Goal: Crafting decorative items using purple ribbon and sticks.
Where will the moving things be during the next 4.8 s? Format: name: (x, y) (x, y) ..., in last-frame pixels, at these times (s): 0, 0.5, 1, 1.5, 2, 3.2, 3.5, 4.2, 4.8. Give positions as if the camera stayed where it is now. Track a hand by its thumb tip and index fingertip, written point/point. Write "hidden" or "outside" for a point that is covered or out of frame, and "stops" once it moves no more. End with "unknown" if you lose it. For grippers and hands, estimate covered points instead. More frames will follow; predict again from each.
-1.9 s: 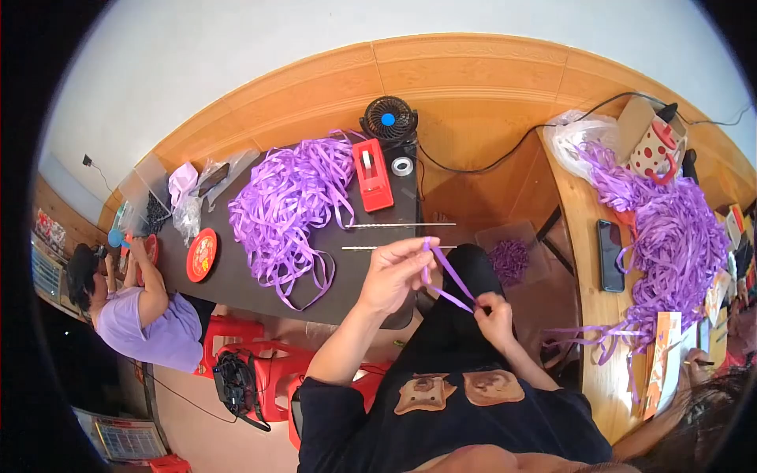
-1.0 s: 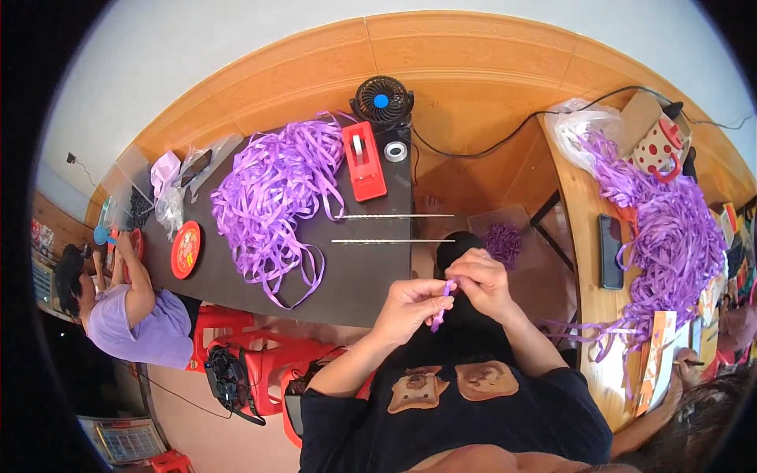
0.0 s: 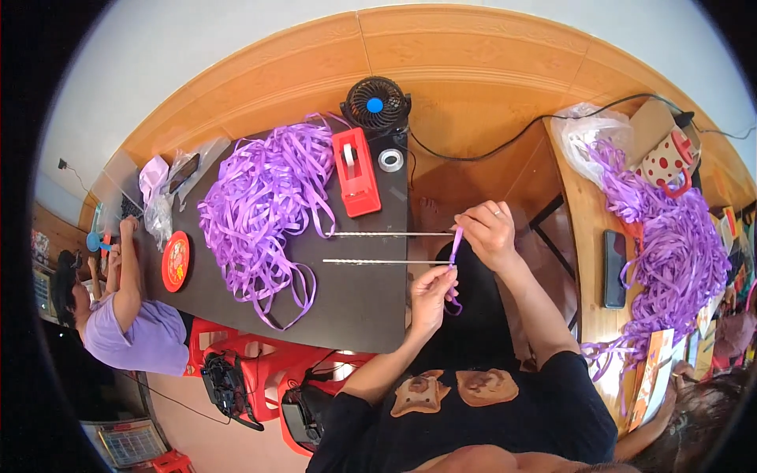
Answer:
purple ribbon loop: (453, 263) (429, 244) (434, 263) (429, 292) (428, 297) (430, 293) (430, 283) (430, 286) (426, 261)
left hand: (453, 275)/(455, 272) (428, 262)/(430, 257) (443, 294)/(446, 293) (433, 347)/(440, 341) (428, 341)/(434, 333) (431, 314)/(433, 307) (430, 317)/(428, 311) (427, 326)/(425, 323) (435, 315)/(447, 311)
right hand: (461, 230)/(462, 221) (426, 219)/(429, 211) (425, 267)/(425, 266) (429, 337)/(427, 341) (429, 366)/(434, 370) (439, 365)/(447, 357) (462, 309)/(458, 299) (437, 311)/(430, 302) (435, 233)/(429, 236)

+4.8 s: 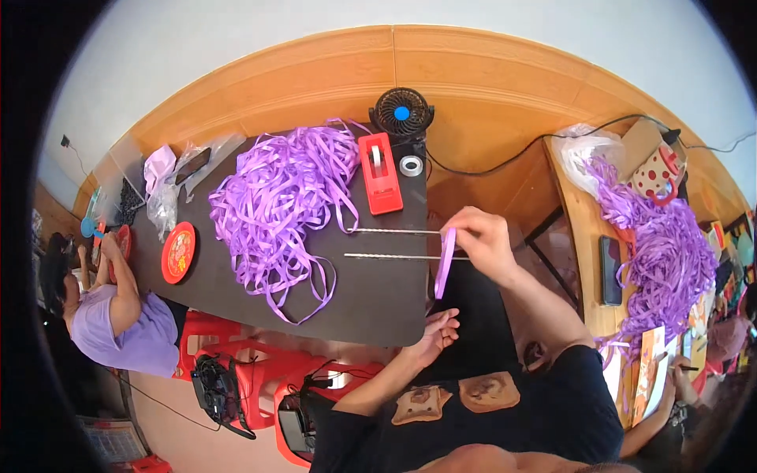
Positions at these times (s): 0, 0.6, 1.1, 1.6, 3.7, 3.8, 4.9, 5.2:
purple ribbon loop: (446, 258) (442, 232) (443, 248) (437, 253) (440, 272) (440, 272) (444, 269) (446, 266)
left hand: (445, 316)/(456, 313) (447, 275)/(453, 268) (441, 247)/(440, 234) (441, 259)/(444, 253) (440, 307)/(439, 306) (440, 308)/(439, 306) (447, 325)/(445, 327) (449, 316)/(448, 305)
right hand: (455, 231)/(450, 234) (436, 211)/(439, 216) (441, 239)/(441, 241) (451, 285)/(445, 283) (462, 324)/(461, 307) (465, 315)/(465, 301) (452, 314)/(448, 302) (457, 280)/(454, 273)

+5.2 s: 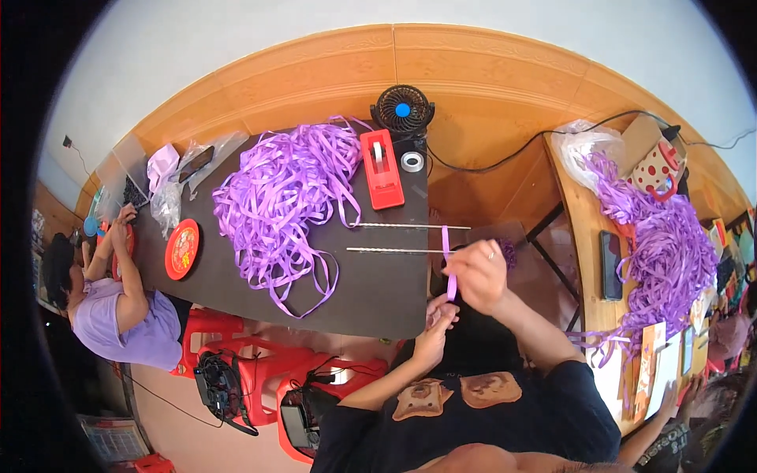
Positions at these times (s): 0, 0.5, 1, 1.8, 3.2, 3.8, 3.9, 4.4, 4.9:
purple ribbon loop: (448, 260) (446, 228) (444, 242) (442, 243) (446, 243) (449, 243) (448, 243) (450, 251) hidden
left hand: (451, 310)/(451, 299) (450, 260)/(445, 249) (445, 244)/(437, 230) (440, 256)/(445, 252) (419, 249)/(450, 252) (425, 250)/(458, 251) stops
right hand: (459, 274)/(456, 267) (444, 213)/(450, 219) (437, 223)/(441, 226) (457, 251)/(451, 243) (490, 251)/(485, 249) (390, 175)/(396, 182) (387, 174)/(390, 181) (391, 176)/(391, 181) (396, 195)/(397, 203)

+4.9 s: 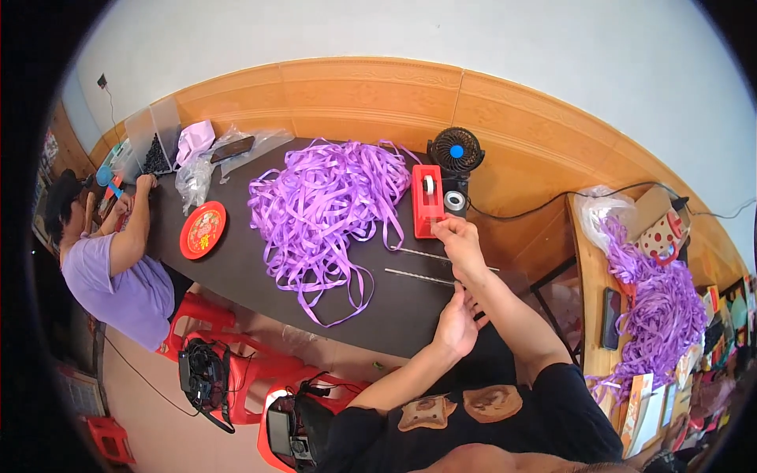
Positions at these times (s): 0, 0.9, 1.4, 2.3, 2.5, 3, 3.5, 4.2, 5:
left hand: (457, 284)/(481, 285) (457, 278)/(479, 284) (454, 279)/(477, 284) (454, 284)/(475, 290) (455, 284)/(476, 290) (456, 285)/(476, 290) (459, 284)/(476, 291) (459, 288)/(476, 291) (462, 298)/(475, 293)
right hand: (434, 227)/(434, 235) (431, 230)/(435, 233) (488, 272)/(488, 275) (476, 282)/(473, 281) (476, 281)/(473, 280) (470, 280)/(474, 280) (470, 280)/(482, 280) (479, 285)/(475, 285) (463, 280)/(458, 278)

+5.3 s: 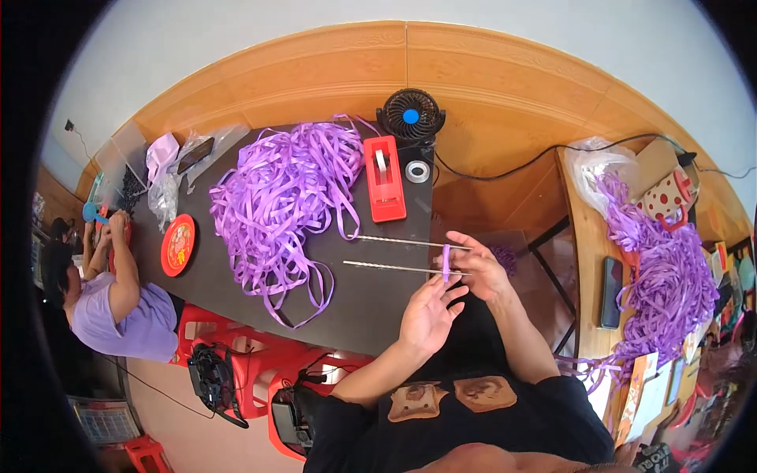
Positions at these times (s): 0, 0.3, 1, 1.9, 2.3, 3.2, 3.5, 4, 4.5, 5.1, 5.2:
purple ribbon loop: hidden hidden hidden hidden hidden (397, 326) (420, 311) (483, 311) (508, 339) (539, 311) (535, 317)
purple ribbon loop: hidden hidden hidden hidden hidden (316, 290) (351, 290) (350, 262) (377, 283) stops
left hand: (433, 283)/(448, 275) (435, 281)/(451, 274) (433, 284)/(452, 276) (439, 289)/(453, 279) (427, 335)/(437, 318) (395, 336)/(391, 326) (326, 301)/(330, 293) (283, 256)/(282, 253) (450, 331)/(462, 290) (494, 324)/(508, 321) (496, 333)/(507, 334)
right hand: (460, 261)/(452, 237) (451, 258)/(444, 232) (467, 236)/(439, 230) (453, 250)/(435, 231) (519, 246)/(517, 231) (432, 328)/(420, 324) (477, 317)/(470, 312) (569, 301)/(553, 302) (595, 326)/(565, 343) (586, 278)/(569, 300) (588, 271)/(573, 290)

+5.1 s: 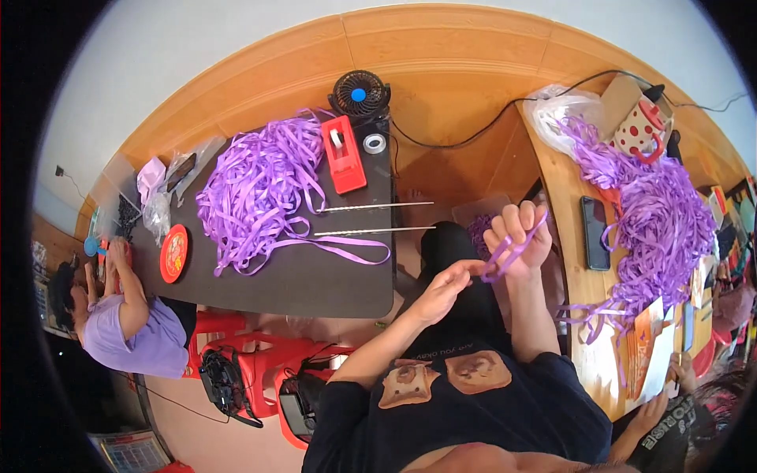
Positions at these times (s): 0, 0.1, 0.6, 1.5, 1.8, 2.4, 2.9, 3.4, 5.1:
purple ribbon loop: (509, 252) (507, 260) (489, 245) (455, 278) (457, 275) (456, 269) (448, 256) (437, 228) (418, 270)
left hand: (468, 275)/(484, 272) (473, 285)/(487, 286) (446, 292)/(458, 293) (438, 279)/(454, 277) (445, 285)/(454, 278) (444, 279)/(453, 278) (437, 267)/(442, 267) (434, 240)/(436, 234) (426, 324)/(426, 321)
right hand: (548, 207)/(533, 231) (550, 201)/(536, 222) (547, 196)/(536, 201) (467, 269)/(461, 261) (468, 262)/(463, 252) (468, 252)/(461, 243) (459, 233)/(451, 222) (440, 197)/(433, 189) (420, 312)/(419, 311)

